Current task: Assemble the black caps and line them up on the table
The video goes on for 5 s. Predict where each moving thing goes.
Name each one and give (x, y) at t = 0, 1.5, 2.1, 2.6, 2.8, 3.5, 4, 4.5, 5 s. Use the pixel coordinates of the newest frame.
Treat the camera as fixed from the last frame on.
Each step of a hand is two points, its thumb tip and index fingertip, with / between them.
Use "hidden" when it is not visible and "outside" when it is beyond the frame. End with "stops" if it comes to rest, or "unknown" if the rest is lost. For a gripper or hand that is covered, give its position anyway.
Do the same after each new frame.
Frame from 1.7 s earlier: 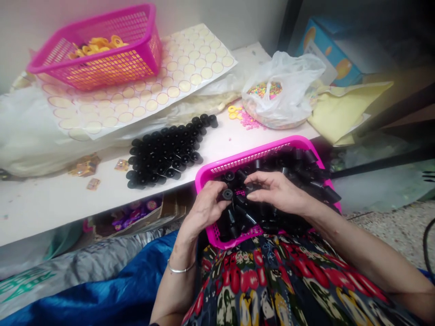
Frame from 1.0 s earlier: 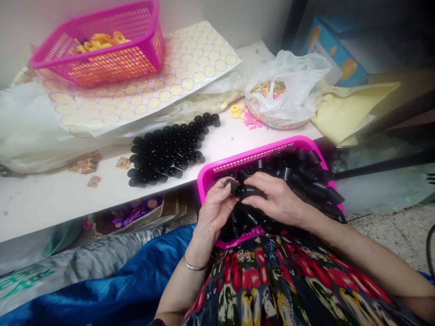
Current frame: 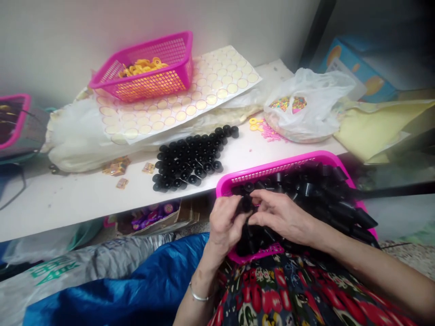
black cap tube: hidden hidden hidden hidden hidden (328, 203) (333, 205) (342, 204) (343, 200)
black cap: hidden hidden hidden hidden hidden hidden (285, 208) (301, 218) (301, 214)
left hand: (245, 213)/(244, 199) (211, 179)/(208, 176) (254, 201)/(255, 199) (261, 201)/(261, 200) (271, 221)/(267, 209) (299, 235)/(291, 229) (295, 216)/(287, 209) (292, 225)/(310, 214) (309, 223)/(300, 207)
right hand: (251, 218)/(250, 207) (272, 202)/(270, 202) (284, 206)/(273, 195) (284, 209)/(274, 207) (285, 210)/(274, 204) (319, 215)/(316, 194) (324, 218)/(319, 197) (328, 217)/(325, 193) (336, 209)/(331, 189)

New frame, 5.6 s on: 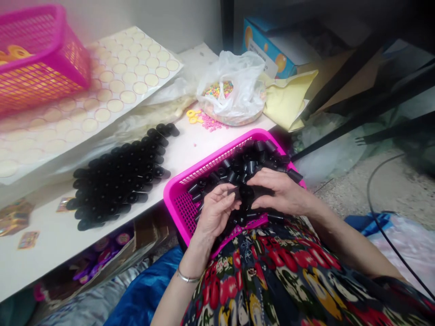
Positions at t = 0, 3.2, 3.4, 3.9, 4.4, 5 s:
pink basket of black caps: (230, 187) (235, 193) (238, 194) (244, 190) (240, 192) (235, 191)
black cap: hidden (285, 221) (285, 221) (285, 221) (281, 222) (296, 206)
left hand: (237, 196)/(233, 188) (194, 213)/(181, 210) (192, 214)/(182, 211) (280, 228)/(283, 219) (285, 228)/(289, 224) (308, 201)/(306, 192)
right hand: (254, 206)/(246, 189) (304, 175)/(298, 173) (304, 175)/(300, 175) (307, 203)/(300, 211) (299, 205)/(298, 202) (326, 196)/(324, 190)

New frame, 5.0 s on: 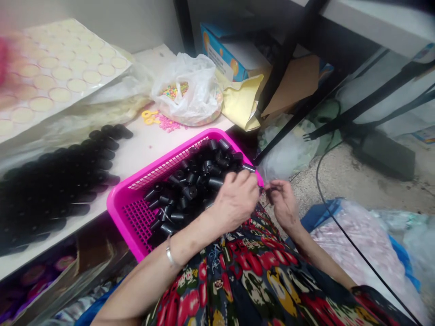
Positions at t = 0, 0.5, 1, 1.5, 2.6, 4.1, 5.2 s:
black cap: (245, 203) (255, 189) (234, 190) (229, 189) (167, 159) (136, 149) (136, 149)
black cap tube: (265, 188) (272, 183) (250, 185) (244, 186) hidden hidden hidden
left hand: (252, 197)/(253, 188) (259, 196)/(259, 186) (241, 197)/(241, 191) (235, 197)/(238, 191) (172, 163)/(162, 150) (242, 186)/(249, 186) unknown
right hand: (270, 190)/(271, 184) (272, 188)/(275, 173) (245, 194)/(241, 181) (239, 196)/(234, 182) (236, 165)/(232, 151) (237, 162)/(238, 153) unknown

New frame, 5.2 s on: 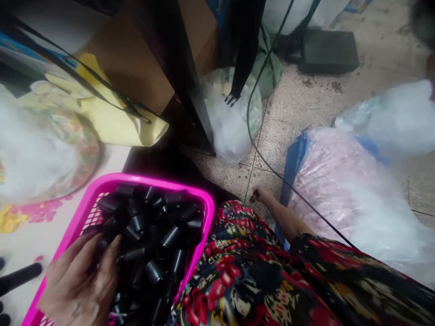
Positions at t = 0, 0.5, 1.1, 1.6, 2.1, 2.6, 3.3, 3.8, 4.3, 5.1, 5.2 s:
black cap tube: hidden hidden (220, 172) (163, 214) outside (100, 319) outside outside outside hidden hidden
black cap: hidden hidden (244, 182) (203, 215) (141, 257) (77, 282) outside outside outside outside outside

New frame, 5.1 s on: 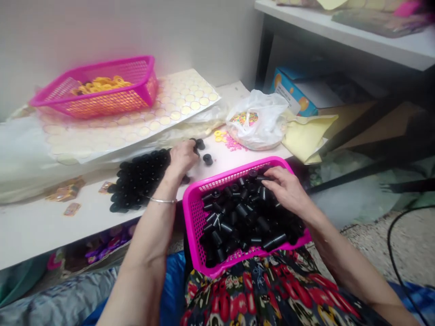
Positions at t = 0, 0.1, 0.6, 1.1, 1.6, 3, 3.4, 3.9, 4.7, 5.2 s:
black cap tube: hidden hidden hidden hidden (256, 183) (269, 185) (276, 187) (286, 191) (288, 202) (297, 204)
left hand: (196, 156)/(198, 151) (197, 157)/(199, 152) (219, 161)/(217, 153) (236, 176)/(237, 172) (232, 190)/(233, 185) (248, 195)/(249, 186) (256, 206)/(259, 208) (262, 214)/(264, 210) (277, 246)/(268, 238) (267, 234)/(262, 222)
right hand: (263, 182)/(261, 179) (267, 184)/(263, 183) (255, 192)/(250, 194) (257, 187)/(252, 180) (260, 185)/(256, 177) (273, 189)/(270, 182) (279, 189)/(277, 182) (290, 195)/(288, 188) (293, 208)/(292, 197) (303, 211)/(302, 199)

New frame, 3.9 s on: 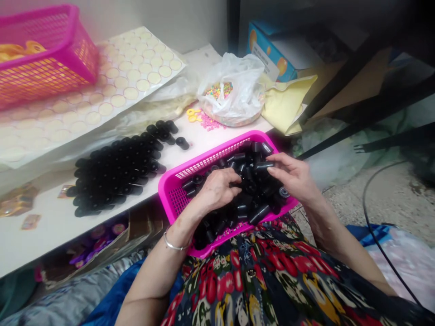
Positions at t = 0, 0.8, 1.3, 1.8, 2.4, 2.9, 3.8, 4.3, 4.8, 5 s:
black cap tube: (264, 166) (268, 176) (277, 177) (240, 205) (234, 194) (249, 176) (258, 186) (250, 191) stops
black cap: hidden hidden (239, 203) (225, 192) (206, 202) (215, 191) hidden hidden hidden hidden
left hand: (243, 192)/(245, 187) (259, 219)/(251, 214) (248, 211)/(243, 201) (220, 191)/(215, 184) (210, 190)/(212, 182) (219, 195)/(214, 183) (234, 203)/(234, 202) (239, 203)/(240, 187) (237, 203)/(234, 191) (233, 195)/(228, 182)
right hand: (269, 169)/(266, 162) (273, 182)/(272, 170) (283, 183)/(282, 172) (244, 202)/(238, 176) (241, 196)/(237, 185) (255, 182)/(254, 169) (264, 188)/(262, 178) (257, 196)/(251, 186) stops

